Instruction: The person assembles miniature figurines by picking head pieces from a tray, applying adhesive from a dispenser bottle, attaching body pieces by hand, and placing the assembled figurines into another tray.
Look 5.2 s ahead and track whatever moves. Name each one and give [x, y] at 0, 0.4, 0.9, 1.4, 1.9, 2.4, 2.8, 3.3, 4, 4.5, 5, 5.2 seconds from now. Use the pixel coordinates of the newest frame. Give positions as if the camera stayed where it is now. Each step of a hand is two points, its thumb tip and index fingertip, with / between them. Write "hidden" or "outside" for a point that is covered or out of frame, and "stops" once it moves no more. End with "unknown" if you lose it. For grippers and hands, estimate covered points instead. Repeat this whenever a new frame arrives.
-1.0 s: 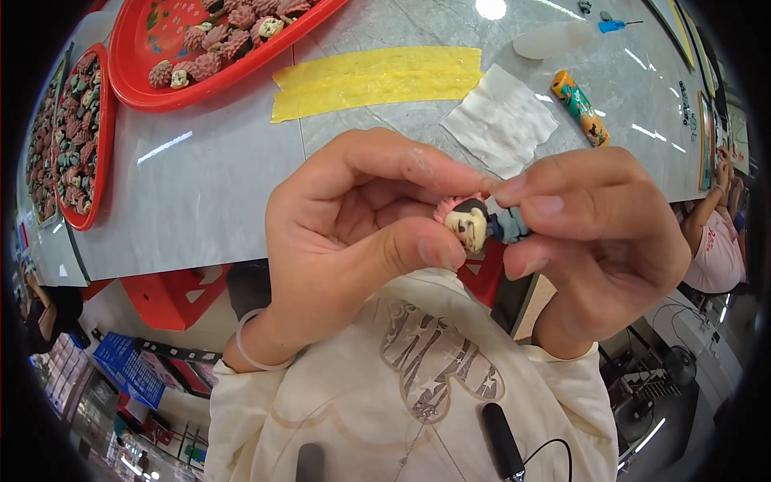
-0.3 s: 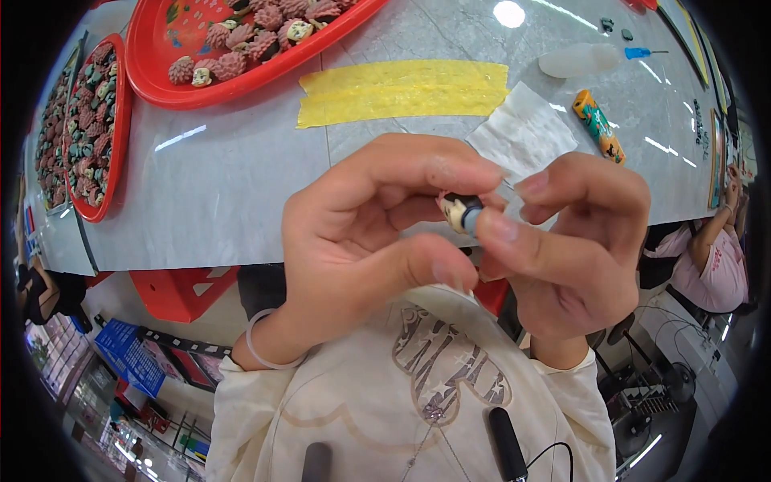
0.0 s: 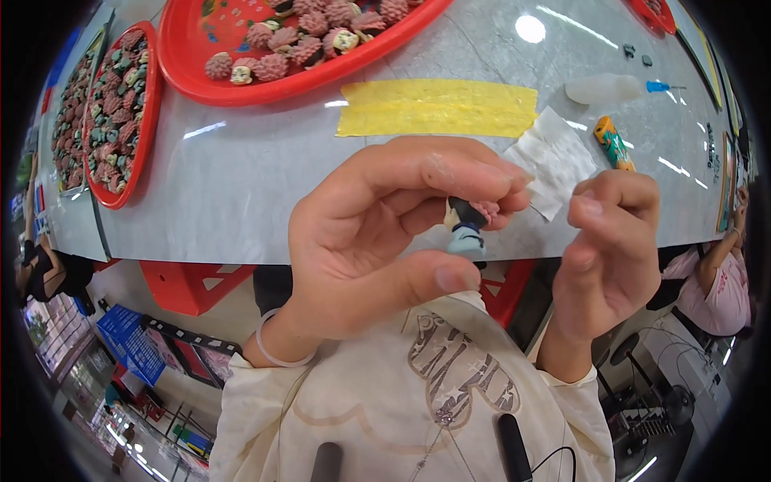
miniature figurine with pink spiky hair and blue-gray body: [467, 225] [289, 245] [97, 76] [125, 84] [436, 251] [462, 251] [466, 246] [479, 250] [482, 240] [486, 247] [480, 254] [487, 250]
left hand: [487, 320]/[480, 178] [288, 286]/[282, 159] [93, 103]/[97, 80] [120, 102]/[117, 66] [440, 342]/[408, 186] [424, 303]/[402, 193] [433, 298]/[416, 191] [441, 249]/[453, 196] [416, 229]/[468, 191] [427, 234]/[471, 198] [414, 232]/[470, 202] [420, 226]/[479, 201]
right hand: [571, 264]/[574, 211] [562, 220]/[567, 194] [551, 198]/[552, 182] [577, 191]/[580, 176] [460, 290]/[486, 234] [456, 306]/[530, 253] [452, 318]/[531, 252] [449, 299]/[523, 251] [455, 289]/[524, 247] [461, 295]/[530, 252] [463, 298]/[524, 256] [470, 289]/[528, 250]

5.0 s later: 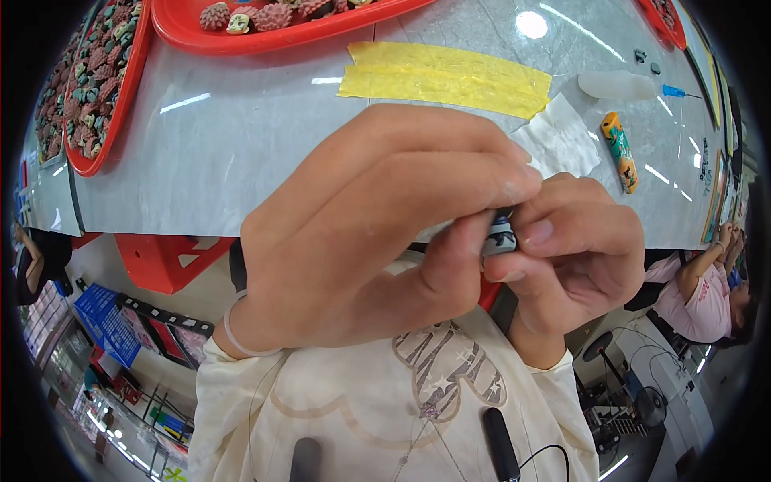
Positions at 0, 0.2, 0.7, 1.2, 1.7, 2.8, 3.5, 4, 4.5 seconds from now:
miniature figurine with pink spiky hair and blue-gray body: [500, 231] [507, 228] [521, 220] [513, 221] [503, 202] hidden hidden hidden hidden
left hand: [426, 203]/[497, 172] [433, 196]/[506, 172] [448, 201]/[496, 159] [446, 213]/[481, 153] [435, 203]/[477, 145] [77, 82]/[77, 68] [97, 68]/[91, 51] unknown
right hand: [475, 280]/[543, 239] [483, 271]/[547, 233] [513, 284]/[564, 227] [525, 285]/[561, 221] [492, 257]/[543, 211] [528, 196]/[530, 182] [507, 194]/[507, 183] unknown

